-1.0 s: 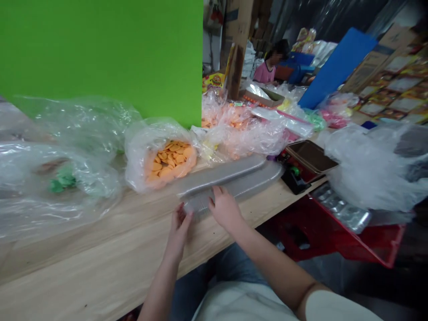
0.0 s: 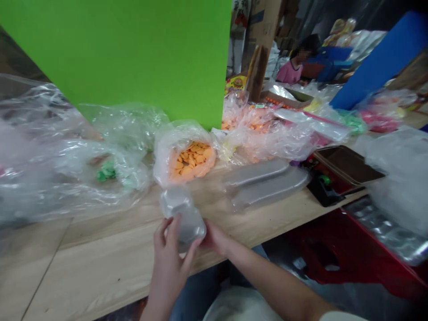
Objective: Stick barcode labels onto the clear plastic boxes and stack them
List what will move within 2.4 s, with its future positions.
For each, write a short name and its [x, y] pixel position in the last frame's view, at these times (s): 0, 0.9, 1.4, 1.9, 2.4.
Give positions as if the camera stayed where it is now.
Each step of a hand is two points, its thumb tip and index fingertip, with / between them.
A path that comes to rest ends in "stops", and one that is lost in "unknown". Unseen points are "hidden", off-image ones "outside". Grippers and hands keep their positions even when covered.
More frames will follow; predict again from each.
short stack of clear plastic boxes: [183, 217] [179, 226] [179, 226] [179, 226] [175, 223]
single clear plastic box: hidden [218, 200] [191, 210] [180, 210] hidden
left hand: [195, 239]/[179, 215] [155, 245]/[155, 232] [156, 239]/[158, 226] [148, 244]/[157, 229] [159, 243]/[154, 227]

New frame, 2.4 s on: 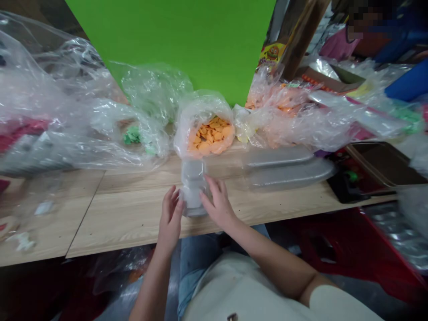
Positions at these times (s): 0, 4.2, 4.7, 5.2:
short stack of clear plastic boxes: [194, 187] hidden hidden [200, 198]

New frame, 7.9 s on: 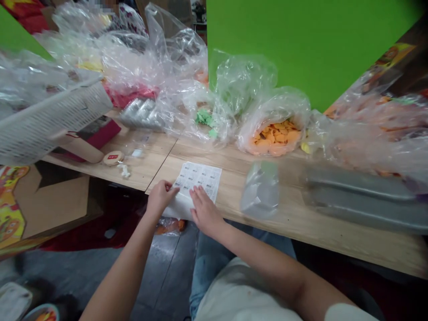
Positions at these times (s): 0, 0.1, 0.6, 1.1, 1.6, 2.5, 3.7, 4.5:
partly used barcode label sheet: [193, 191] [192, 191] [202, 177] [201, 173] [201, 172] [196, 235] [215, 214] [216, 236]
white barcode label: hidden hidden hidden hidden hidden hidden [161, 257] [155, 271]
left hand: [178, 190]/[171, 188] [179, 188]/[172, 186] [160, 200]/[161, 204] [175, 214]/[178, 218] [188, 219]/[187, 218] [189, 215]/[192, 215] [200, 221]/[200, 216] [201, 237]/[205, 233]
right hand: [195, 209]/[193, 190] [191, 211]/[192, 194] [203, 181]/[210, 167] [198, 196]/[198, 196] [192, 193]/[191, 191] [217, 264]/[212, 264] [172, 294]/[168, 257] [211, 208]/[205, 202]

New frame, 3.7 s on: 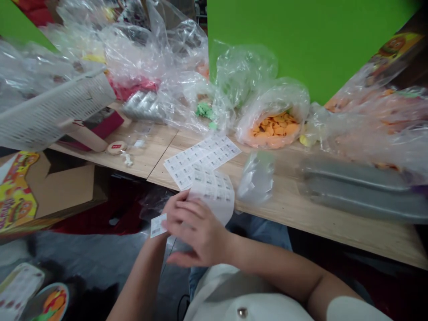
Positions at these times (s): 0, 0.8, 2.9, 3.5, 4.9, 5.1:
partly used barcode label sheet: [211, 196] [210, 213] [209, 224] [206, 221] [201, 193] [194, 204]
white barcode label: [158, 226] [154, 241] hidden [145, 236] [138, 226] [130, 228]
white barcode label: hidden hidden hidden [157, 207] [147, 200] [142, 202]
white barcode label: hidden hidden hidden hidden [159, 220] [151, 226]
left hand: [197, 201]/[197, 198] [197, 215]/[201, 213] unknown
right hand: [168, 255]/[166, 226] [205, 186]/[201, 182] [204, 204]/[199, 202] [203, 208]/[196, 201] [177, 237]/[170, 219] [205, 185]/[200, 172]

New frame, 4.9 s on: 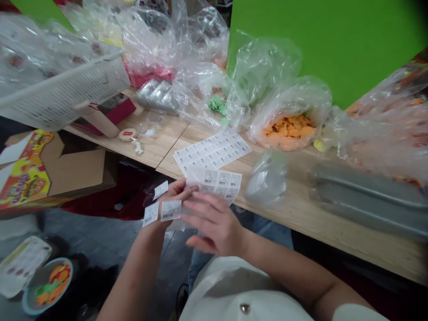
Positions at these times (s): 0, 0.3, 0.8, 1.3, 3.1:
partly used barcode label sheet: [213, 187] [205, 198] [209, 205] hidden [209, 220]
white barcode label: [151, 214] [143, 216] [149, 221] hidden hidden
white barcode label: [171, 210] [163, 215] [174, 221] hidden hidden
left hand: [201, 189]/[200, 186] [196, 194]/[198, 186] [205, 195]/[209, 192] unknown
right hand: [190, 229]/[184, 211] [218, 181]/[214, 166] [212, 190]/[208, 190] [156, 261]/[152, 256] [207, 184]/[205, 190]

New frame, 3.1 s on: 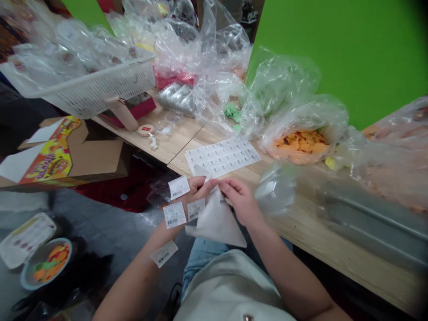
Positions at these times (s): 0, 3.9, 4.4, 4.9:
partly used barcode label sheet: [217, 219] [206, 209] [214, 201] [217, 221]
white barcode label: hidden [110, 188] [131, 204] [149, 218]
white barcode label: hidden [135, 168] [164, 180] [187, 189]
white barcode label: hidden [124, 197] [156, 210] [182, 220]
white barcode label: hidden [103, 227] [128, 237] [150, 247]
right hand: [219, 184]/[216, 190] [224, 193]/[214, 173] [224, 193]/[220, 185] [248, 160]/[243, 158]

